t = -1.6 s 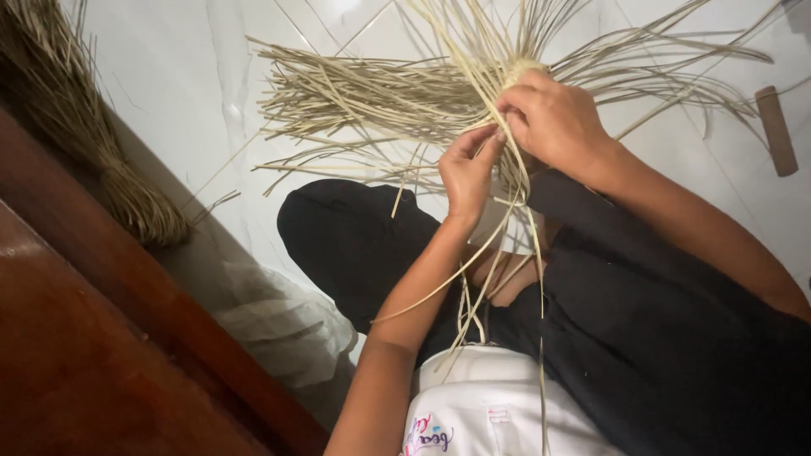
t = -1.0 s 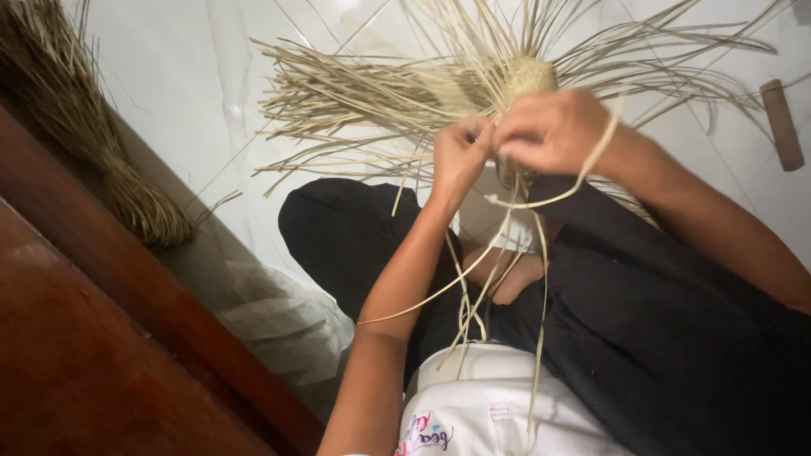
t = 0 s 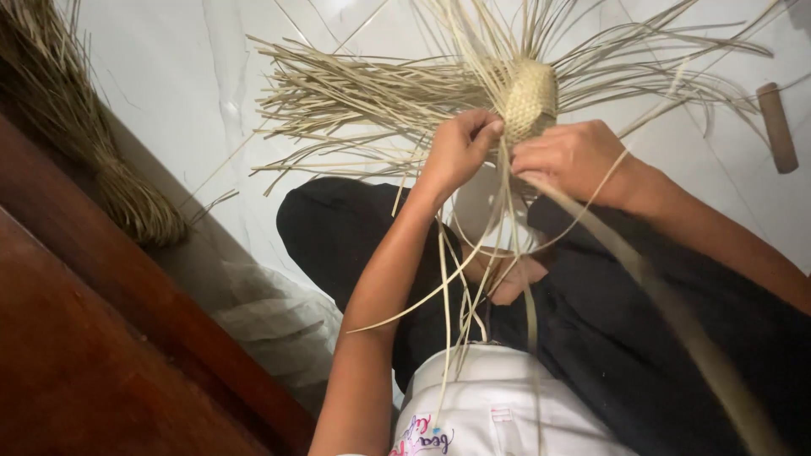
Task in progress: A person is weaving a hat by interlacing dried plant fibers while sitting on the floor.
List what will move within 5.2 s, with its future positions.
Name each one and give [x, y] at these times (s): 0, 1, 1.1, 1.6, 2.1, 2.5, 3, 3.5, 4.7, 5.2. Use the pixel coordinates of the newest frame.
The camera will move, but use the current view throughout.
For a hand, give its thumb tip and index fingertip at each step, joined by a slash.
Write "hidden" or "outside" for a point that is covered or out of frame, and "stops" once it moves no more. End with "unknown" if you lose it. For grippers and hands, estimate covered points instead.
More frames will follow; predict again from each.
partly woven straw hat with long loose fibers: [526, 106] [515, 106] [513, 107] [527, 104] [550, 116] [541, 120] [547, 116] [555, 110] [548, 80] [515, 120]
left hand: [496, 126]/[500, 131] [331, 115]/[328, 51] [432, 128]/[442, 95] [517, 120]/[511, 113] [554, 160]/[549, 153] [552, 163]/[550, 157] [548, 158]/[545, 157] [533, 175]/[530, 160] [516, 110]/[500, 105] [482, 198]/[480, 213]
right hand: [525, 173]/[521, 170] [513, 158]/[527, 169] [504, 159]/[524, 170] [501, 188]/[516, 169] [621, 130]/[616, 110] [518, 96]/[516, 64] [565, 164]/[563, 158] [516, 44]/[538, 38] [599, 129]/[602, 118] [556, 108]/[564, 58]

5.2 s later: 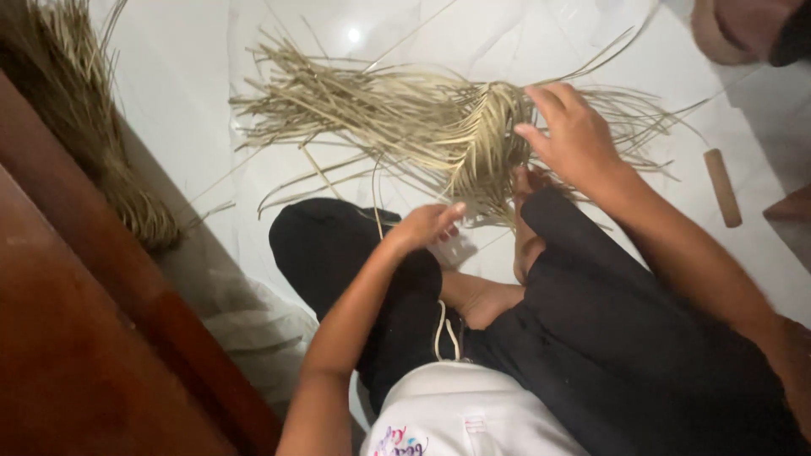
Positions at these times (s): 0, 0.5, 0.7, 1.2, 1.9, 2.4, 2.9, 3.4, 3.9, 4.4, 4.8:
partly woven straw hat with long loose fibers: [489, 137] [482, 136] [479, 139] [485, 140] [488, 135] [483, 134] [483, 132] [489, 127] [483, 126] [491, 118] [493, 122]
left hand: [459, 207]/[457, 225] [379, 96]/[379, 94] [442, 167]/[438, 173] [488, 112]/[466, 128] [450, 157]/[449, 149] [459, 139]/[462, 102] [463, 154]/[462, 147] [477, 145]/[470, 141] [452, 112]/[449, 106] [480, 141]/[473, 138] [478, 144]/[478, 141]
right hand: [524, 129]/[530, 87] [495, 118]/[496, 90] [495, 125]/[497, 96] [488, 127]/[488, 107] [504, 115]/[507, 87] [505, 114]/[503, 85] [503, 110]/[502, 83] [504, 110]/[505, 83] [500, 111]/[502, 84] [486, 127]/[485, 117] [477, 135]/[489, 134]

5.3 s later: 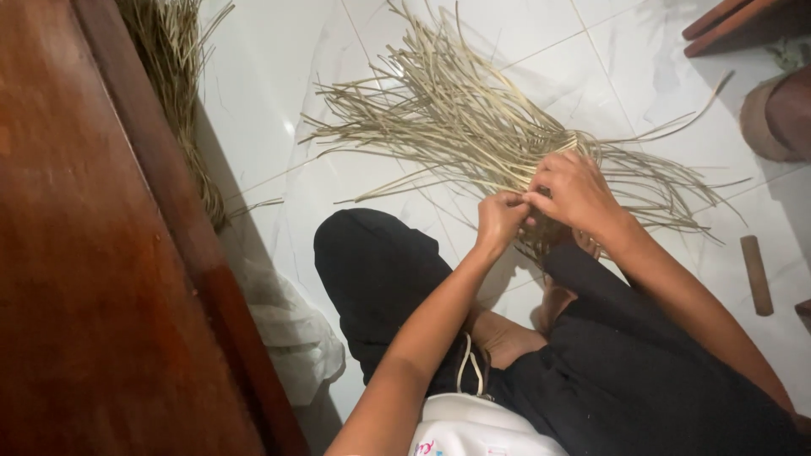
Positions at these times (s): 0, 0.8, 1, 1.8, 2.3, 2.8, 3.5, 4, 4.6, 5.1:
left hand: [528, 209]/[528, 201] [524, 202]/[523, 201] [512, 198]/[510, 191] [527, 211]/[529, 205] [520, 199]/[523, 195] [532, 208]/[530, 205] [530, 206]/[526, 207] [532, 201]/[534, 200] [540, 211]/[543, 209] [527, 195]/[526, 204]
right hand: [530, 199]/[539, 194] [536, 221]/[551, 222] [541, 219]/[550, 218] [525, 189]/[539, 194] [552, 208]/[561, 211] [526, 191]/[530, 197] [539, 193]/[551, 195] [553, 182]/[574, 187] [535, 188]/[552, 184] [538, 188]/[561, 198]

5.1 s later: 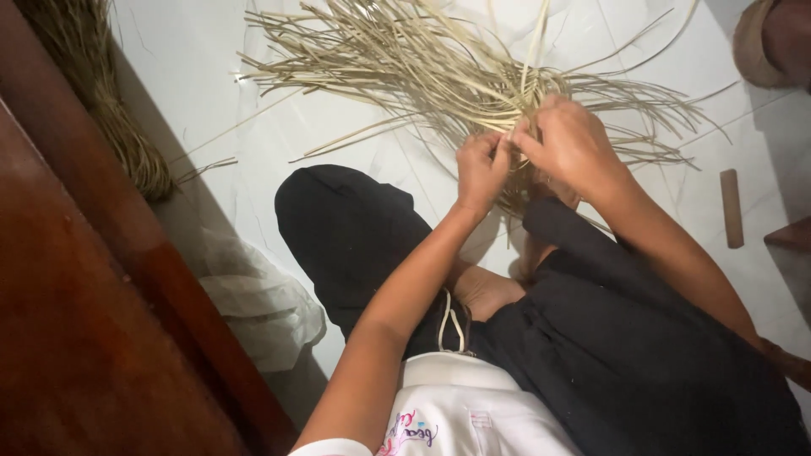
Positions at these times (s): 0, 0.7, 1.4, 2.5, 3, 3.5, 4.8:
left hand: [509, 138]/[508, 149] [516, 136]/[511, 138] [507, 139]/[509, 140] [515, 137]/[512, 135] [521, 168]/[529, 156] [528, 153]/[526, 142] [520, 150]/[520, 141]
right hand: [520, 131]/[546, 140] [522, 152]/[545, 157] [528, 134]/[550, 134] [530, 139]/[550, 143] [526, 141]/[551, 134] [526, 121]/[548, 122] [524, 105]/[553, 106]

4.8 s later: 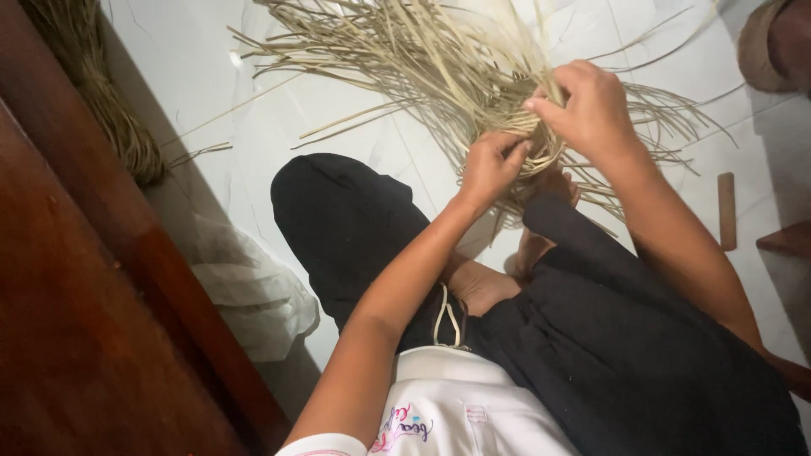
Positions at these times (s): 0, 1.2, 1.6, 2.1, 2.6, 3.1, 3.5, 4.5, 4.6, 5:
left hand: [525, 148]/[525, 139] [511, 127]/[515, 138] [524, 148]/[527, 135] [518, 129]/[520, 134] [530, 148]/[525, 149] [517, 134]/[516, 125] [514, 130]/[511, 132] [521, 136]/[511, 125] [530, 140]/[526, 125] [517, 126]/[521, 122]
right hand: [531, 103]/[561, 105] [541, 166]/[553, 155] [537, 97]/[566, 111] [536, 139]/[565, 148] [528, 126]/[560, 127] [550, 120]/[565, 119] [525, 123]/[545, 119] [517, 123]/[534, 108] [518, 108]/[542, 102] [532, 135]/[554, 142]

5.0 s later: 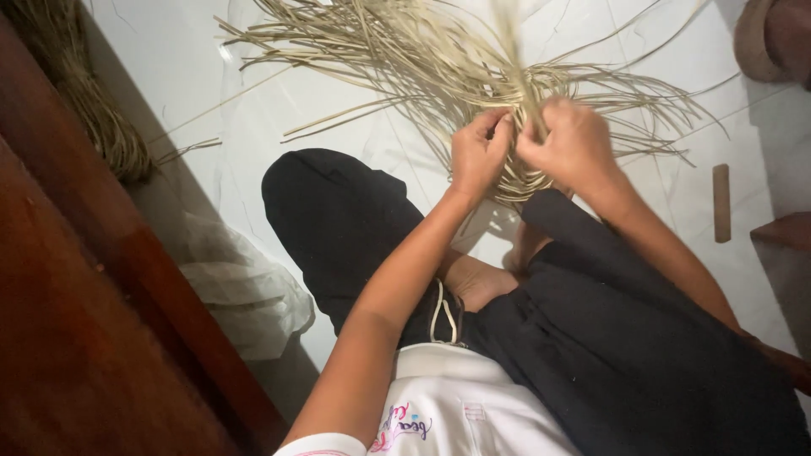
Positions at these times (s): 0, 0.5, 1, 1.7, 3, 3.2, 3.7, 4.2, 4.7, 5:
partly woven straw hat with long loose fibers: [522, 127] [518, 139] [503, 167] [580, 45] [513, 136] [521, 139] [527, 133] [542, 120] stops
left hand: [510, 119]/[514, 115] [504, 173]/[505, 167] [489, 213]/[490, 203] [540, 80]/[551, 66] outside unknown
right hand: [524, 129]/[547, 136] [718, 77]/[775, 34] [498, 95]/[510, 88] [559, 110]/[559, 118] [527, 136]/[547, 79] [536, 137]/[555, 78] [542, 131]/[525, 118] [550, 128]/[551, 134] [544, 98]/[536, 92] [513, 113]/[526, 108]

